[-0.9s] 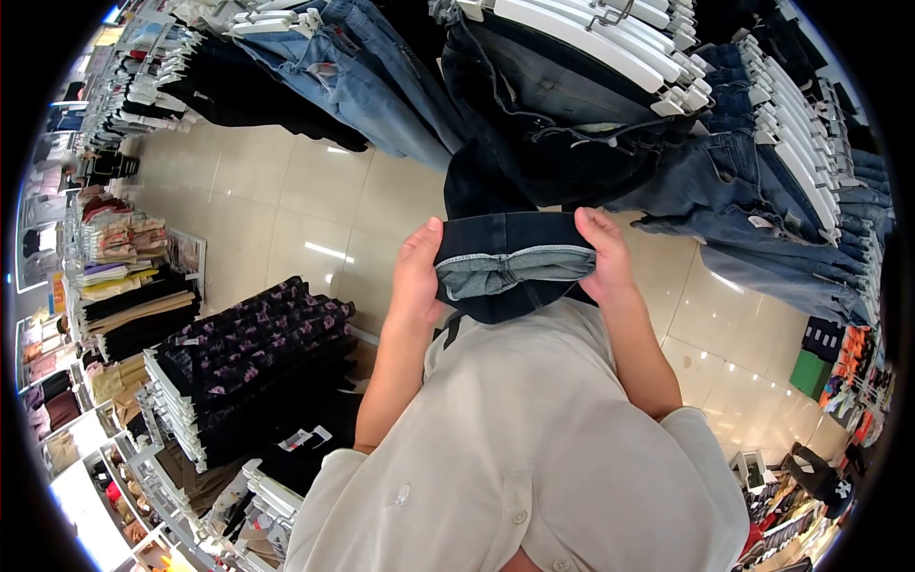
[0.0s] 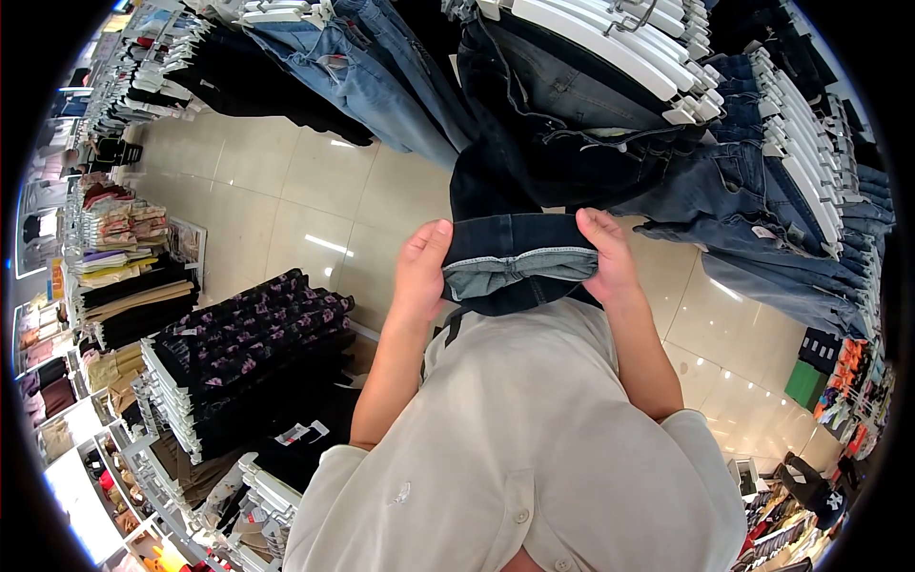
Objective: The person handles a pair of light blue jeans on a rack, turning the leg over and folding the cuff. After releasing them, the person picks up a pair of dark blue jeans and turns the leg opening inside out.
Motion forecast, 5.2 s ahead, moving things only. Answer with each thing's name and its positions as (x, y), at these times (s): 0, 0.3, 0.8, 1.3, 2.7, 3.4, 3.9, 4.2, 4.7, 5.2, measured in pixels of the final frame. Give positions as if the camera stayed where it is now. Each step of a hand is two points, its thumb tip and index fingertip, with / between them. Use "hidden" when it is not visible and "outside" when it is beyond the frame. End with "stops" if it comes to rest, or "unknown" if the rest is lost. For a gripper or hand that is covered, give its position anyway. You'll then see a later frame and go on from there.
dark blue jeans: (515, 174) (516, 176) (520, 183) (518, 184) (517, 185) (524, 173) (565, 170) (580, 167) (607, 164) (627, 155)
left hand: (440, 220)/(459, 230) (473, 247)/(465, 246) (441, 261)/(434, 257) (423, 265)/(422, 260) (507, 276)/(509, 265) (510, 266)/(504, 236) (460, 262)/(460, 239) (465, 268)/(467, 244) (497, 279)/(509, 277) (501, 286)/(506, 292)
right hand: (583, 210)/(577, 222) (574, 214)/(571, 225) (573, 245)/(578, 242) (611, 245)/(608, 237) (525, 237)/(542, 235) (495, 285)/(514, 282) (565, 293)/(566, 284) (563, 289)/(565, 278) (520, 287)/(530, 279) (532, 270)/(544, 265)

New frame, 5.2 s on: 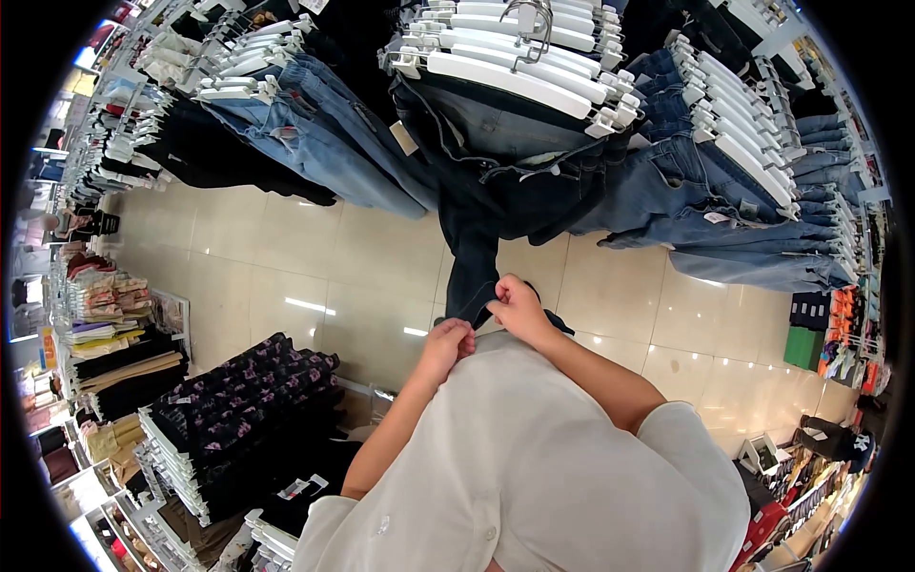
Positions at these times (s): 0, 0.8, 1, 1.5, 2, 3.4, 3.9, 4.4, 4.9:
dark blue jeans: (486, 200) (469, 194) (461, 199) (446, 231) (435, 238) (487, 206) (496, 169) stops
left hand: (465, 324)/(471, 329) (467, 312)/(461, 292) (464, 310)/(458, 297) (375, 288)/(389, 289) (372, 282)/(391, 285) (459, 295)/(454, 297) (359, 555)/(367, 485) outside (520, 293)/(518, 294)
right hand: (491, 304)/(501, 298) (459, 309)/(466, 304) (463, 306)/(465, 296) (460, 310)/(461, 304) (463, 295)/(473, 304) (535, 280)/(533, 272) (542, 291)/(541, 286) (542, 273)/(540, 269) (546, 272)/(543, 269)

